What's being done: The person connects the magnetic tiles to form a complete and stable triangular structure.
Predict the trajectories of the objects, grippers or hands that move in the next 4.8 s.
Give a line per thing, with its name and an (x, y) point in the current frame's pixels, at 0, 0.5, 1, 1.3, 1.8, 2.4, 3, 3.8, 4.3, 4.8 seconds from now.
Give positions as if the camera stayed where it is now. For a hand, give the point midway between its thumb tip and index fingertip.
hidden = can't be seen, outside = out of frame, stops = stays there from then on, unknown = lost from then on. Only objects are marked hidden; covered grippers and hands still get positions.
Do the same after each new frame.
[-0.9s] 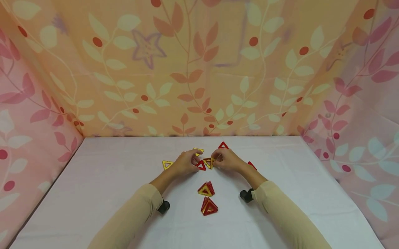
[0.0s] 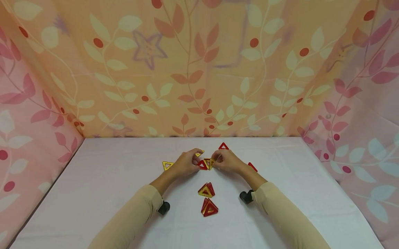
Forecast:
red triangular magnetic tile: (203, 165) (203, 164) (204, 162) (205, 161) (207, 163) (207, 163) (207, 164) (207, 166) (205, 169) (204, 173)
yellow and red magnetic tile pyramid: (209, 163) (209, 164) (208, 164) (209, 164) (209, 163) (209, 163) (209, 164) (208, 166) (207, 169) (206, 172)
left hand: (201, 161) (202, 160) (204, 158) (205, 157) (207, 158) (207, 160) (207, 161) (207, 164) (205, 168) (204, 173)
right hand: (212, 163) (212, 164) (211, 164) (211, 164) (211, 164) (210, 163) (210, 164) (210, 168) (207, 170) (205, 172)

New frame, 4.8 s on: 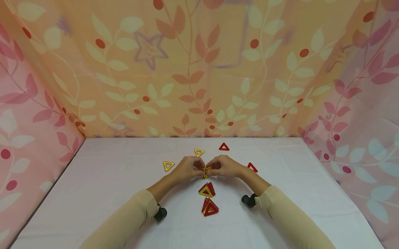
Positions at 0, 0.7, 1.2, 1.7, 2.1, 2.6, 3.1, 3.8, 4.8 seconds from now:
red triangular magnetic tile: (224, 147) (224, 147) (224, 147) (224, 147) (224, 147) (224, 147) (224, 147) (223, 147) (217, 152)
left hand: (205, 172) (204, 172) (203, 174) (203, 176) (200, 172) (191, 159) (190, 149) (195, 151) (199, 152)
right hand: (206, 172) (205, 172) (204, 174) (204, 175) (206, 173) (216, 156) (222, 145) (223, 147) (214, 152)

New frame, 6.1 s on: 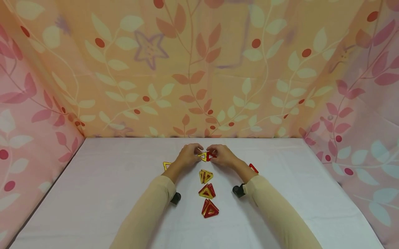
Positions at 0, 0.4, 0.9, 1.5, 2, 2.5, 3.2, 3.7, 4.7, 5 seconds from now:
right hand: (207, 156) (207, 156) (207, 157) (208, 157) (208, 157) (209, 157) (213, 158) (230, 163) (255, 170) (254, 170)

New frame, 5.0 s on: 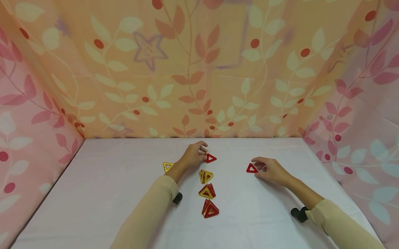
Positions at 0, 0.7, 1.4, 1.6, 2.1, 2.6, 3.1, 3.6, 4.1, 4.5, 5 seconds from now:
red triangular magnetic tile: (252, 169) (241, 166) (225, 165) (222, 166) (216, 165) (215, 165) (213, 163) (213, 163) (212, 163) stops
right hand: (253, 169) (240, 166) (224, 165) (221, 165) (216, 165) (214, 165) stops

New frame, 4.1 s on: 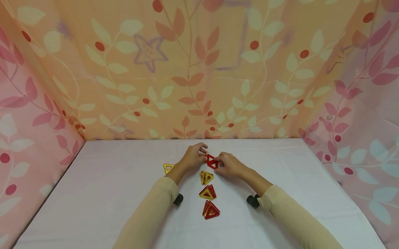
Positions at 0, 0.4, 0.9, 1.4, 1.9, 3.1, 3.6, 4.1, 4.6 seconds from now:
right hand: (213, 167) (213, 167) (213, 165) (212, 163) (211, 161) stops

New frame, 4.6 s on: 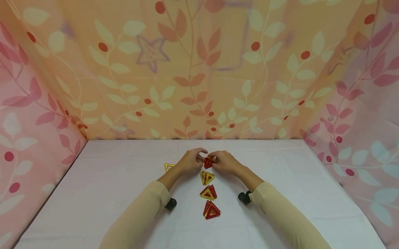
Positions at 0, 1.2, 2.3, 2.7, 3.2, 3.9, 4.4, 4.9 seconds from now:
yellow triangular magnetic tile: (168, 167) (170, 168) (177, 167) (183, 167) (189, 165) (195, 165) (197, 164) (199, 164)
left hand: (204, 159) (173, 159) (175, 165) (180, 164) (186, 163) (193, 163) (195, 162) (196, 162)

